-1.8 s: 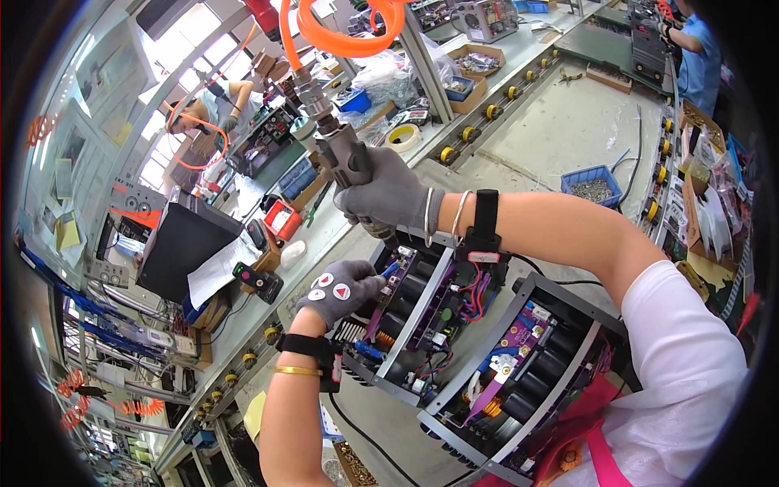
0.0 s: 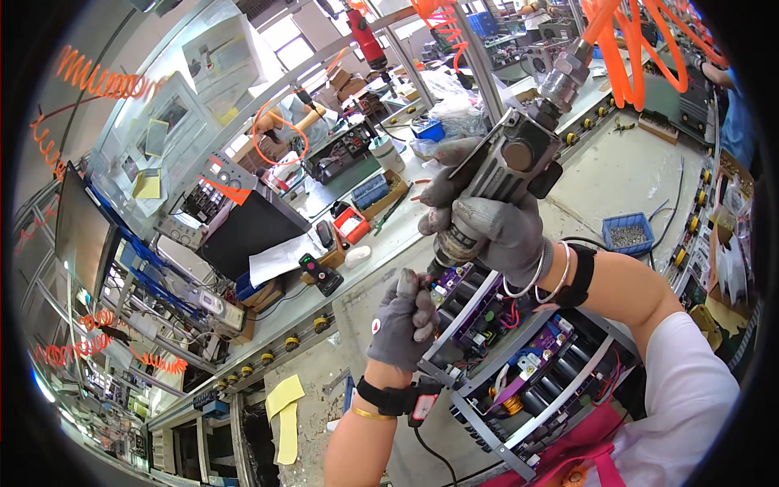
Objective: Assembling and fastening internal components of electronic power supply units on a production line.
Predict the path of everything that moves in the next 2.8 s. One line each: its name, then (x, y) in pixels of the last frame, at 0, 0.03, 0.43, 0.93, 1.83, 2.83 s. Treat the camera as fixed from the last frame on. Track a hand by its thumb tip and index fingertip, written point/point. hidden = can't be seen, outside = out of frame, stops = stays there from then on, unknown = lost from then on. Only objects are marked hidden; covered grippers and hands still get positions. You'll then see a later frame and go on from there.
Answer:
gray pneumatic screwdriver: (497, 180) (496, 180) (499, 180) (510, 166) (423, 213) (405, 204)
left hand: (402, 270)/(423, 279) (403, 271)/(424, 280) (403, 268)/(429, 283) (421, 343)/(425, 313) (442, 295)/(435, 294) (423, 288)/(417, 291)
right hand: (465, 208)/(441, 148) (466, 208)/(442, 148) (468, 209)/(446, 149) (483, 189)/(455, 132) (410, 247)/(402, 224) (399, 238)/(397, 222)

